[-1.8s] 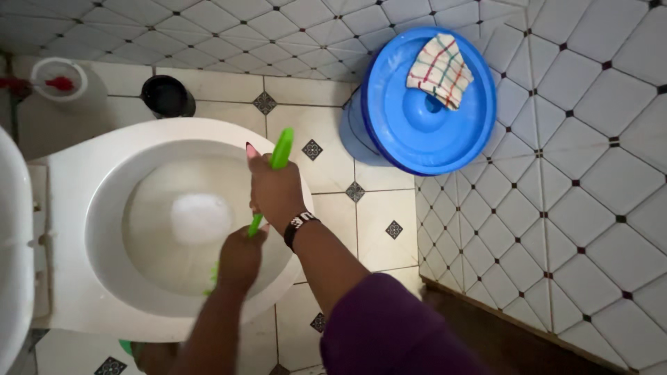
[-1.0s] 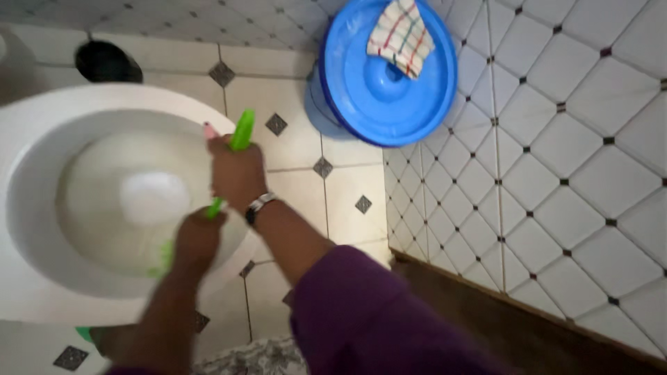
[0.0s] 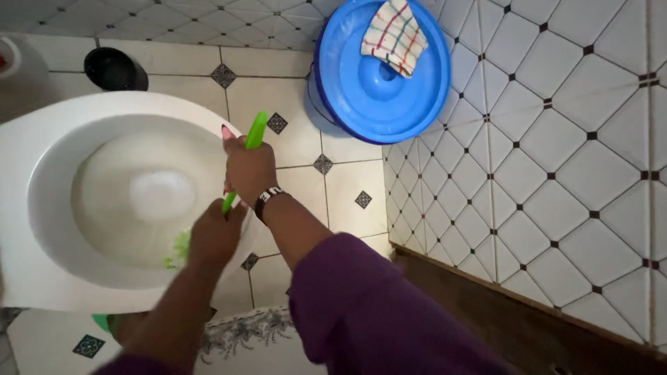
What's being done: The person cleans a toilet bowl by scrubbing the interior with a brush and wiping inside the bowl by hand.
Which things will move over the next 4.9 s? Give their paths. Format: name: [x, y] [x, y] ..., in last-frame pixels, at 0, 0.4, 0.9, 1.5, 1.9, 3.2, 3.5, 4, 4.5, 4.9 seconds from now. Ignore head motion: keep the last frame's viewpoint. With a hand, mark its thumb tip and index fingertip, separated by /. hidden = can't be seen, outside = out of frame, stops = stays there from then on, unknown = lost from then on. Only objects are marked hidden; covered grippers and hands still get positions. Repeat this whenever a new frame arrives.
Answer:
green toilet brush: [228, 202] [209, 204] [219, 206] [217, 208] [236, 203] [211, 216] [180, 208] [185, 208] [196, 218] [177, 205]
left hand: [232, 207]/[225, 219] [219, 207]/[217, 213] [224, 207]/[225, 211] [215, 209]/[215, 212] [238, 209]/[234, 216] [221, 212]/[221, 213] [186, 221]/[182, 198] [161, 224]/[151, 190] [206, 208]/[208, 217] [196, 194]/[192, 202]
right hand: [223, 139]/[227, 163] [189, 134]/[200, 163] [203, 130]/[208, 158] [230, 145]/[228, 167] [244, 139]/[244, 165] [207, 148]/[216, 174] [182, 170]/[197, 189] [170, 210]/[176, 208] [176, 169]/[185, 205] [149, 146]/[164, 178]

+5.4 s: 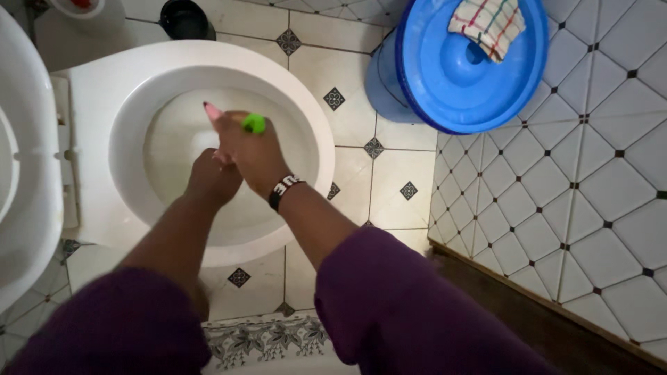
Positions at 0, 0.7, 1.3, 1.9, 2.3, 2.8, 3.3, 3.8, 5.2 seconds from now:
green toilet brush: [231, 151] [233, 158] [237, 165] [247, 163] [241, 158] [244, 163] [229, 162] [240, 160] [222, 167]
left hand: [241, 152]/[236, 165] [240, 164]/[227, 180] [243, 167]/[237, 181] [260, 163]/[248, 176] [249, 166]/[242, 178] [251, 168]/[240, 188] [235, 171]/[228, 184] [244, 173]/[241, 185] [245, 174]/[239, 179]
right hand: [214, 107]/[227, 141] [221, 97]/[245, 128] [221, 101]/[247, 133] [258, 116]/[272, 143] [237, 93]/[254, 124] [235, 96]/[252, 126] [195, 100]/[218, 131] [201, 92]/[231, 124] [190, 141]/[201, 159]

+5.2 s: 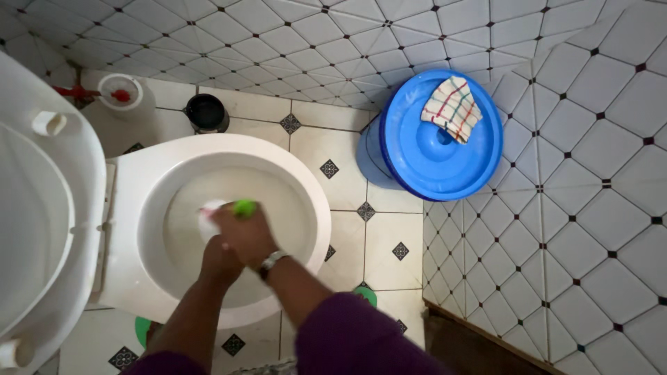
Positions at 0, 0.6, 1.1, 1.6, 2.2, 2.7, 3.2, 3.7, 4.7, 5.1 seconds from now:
green toilet brush: [229, 231] [248, 238] [249, 230] [234, 224] [241, 228] [243, 240] [259, 248] [267, 232] [256, 236] [256, 232]
left hand: [249, 236]/[243, 241] [251, 243]/[243, 251] [253, 229]/[246, 230] [260, 229]/[255, 222] [257, 236]/[249, 237] [259, 245]/[252, 241] [262, 239]/[262, 239] [259, 250]/[248, 228] [255, 235]/[252, 244] [258, 233]/[251, 241]
right hand: [207, 212]/[214, 227] [235, 206]/[251, 227] [234, 203]/[249, 222] [219, 204]/[233, 222] [225, 212]/[231, 228] [228, 221]/[238, 239] [243, 232]/[254, 250] [267, 215]/[261, 226] [277, 212]/[283, 234] [277, 203]/[283, 224]

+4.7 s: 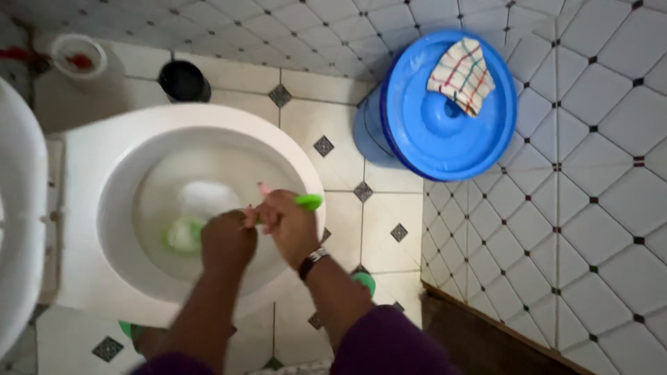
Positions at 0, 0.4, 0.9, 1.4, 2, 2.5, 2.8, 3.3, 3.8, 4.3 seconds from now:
green toilet brush: [248, 217] [247, 212] [244, 212] [255, 215] [201, 213] [239, 205] [242, 212] [235, 207] [235, 217] [224, 203]
left hand: [247, 215]/[245, 224] [251, 212]/[244, 221] [245, 212]/[240, 227] [254, 220]/[249, 228] [244, 228]/[238, 217] [261, 221]/[253, 231] [246, 234]/[237, 225] [205, 250]/[207, 226] [242, 234]/[235, 226] [233, 218]/[233, 217]
right hand: [269, 190]/[277, 214] [269, 180]/[277, 204] [259, 163]/[268, 190] [281, 175]/[291, 199] [165, 210]/[192, 229] [226, 196]/[232, 211] [217, 217]/[233, 231] [237, 194]/[241, 209] [230, 197]/[237, 214] [203, 192]/[217, 206]

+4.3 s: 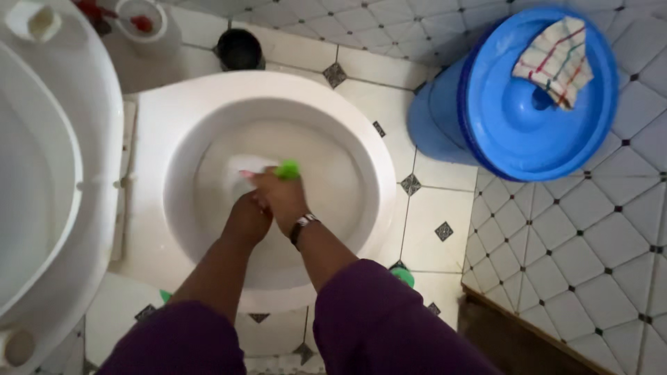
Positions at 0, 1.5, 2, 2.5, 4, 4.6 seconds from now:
green toilet brush: [266, 187] [254, 171] [242, 189] [252, 196] [279, 192] [261, 199]
left hand: [270, 204]/[270, 202] [266, 200]/[262, 197] [274, 198]/[268, 182] [271, 210]/[265, 194] [294, 214]/[287, 210] [299, 204]/[288, 188]
right hand: [250, 175]/[263, 190] [231, 164]/[240, 174] [227, 187]/[242, 192] [237, 203]/[254, 207] [280, 179]/[285, 185] [258, 200]/[269, 205]

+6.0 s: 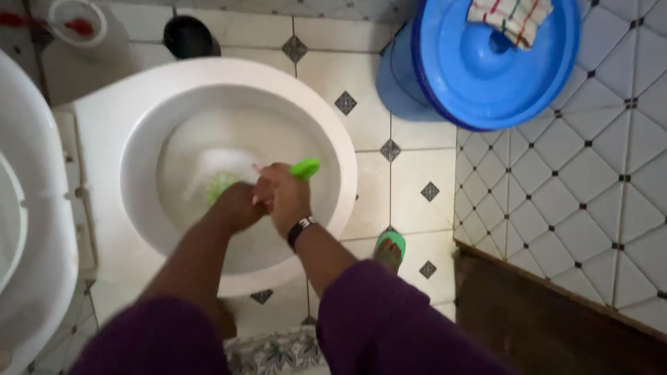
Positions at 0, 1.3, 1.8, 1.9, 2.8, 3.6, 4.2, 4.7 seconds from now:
green toilet brush: [261, 182] [230, 176] [239, 166] [241, 184] [258, 176] [244, 168] [242, 178] [234, 147]
left hand: [266, 202]/[260, 195] [249, 200]/[248, 187] [268, 179]/[263, 166] [266, 177]/[257, 162] [266, 181]/[264, 190] [263, 172]/[260, 173] [261, 198]/[248, 185] [266, 168]/[267, 167]
right hand: [250, 170]/[257, 182] [209, 166]/[224, 177] [216, 165]/[242, 176] [218, 179]/[246, 187] [259, 146]/[267, 160] [226, 156]/[244, 172] [219, 188]/[237, 196] [192, 141]/[213, 155]

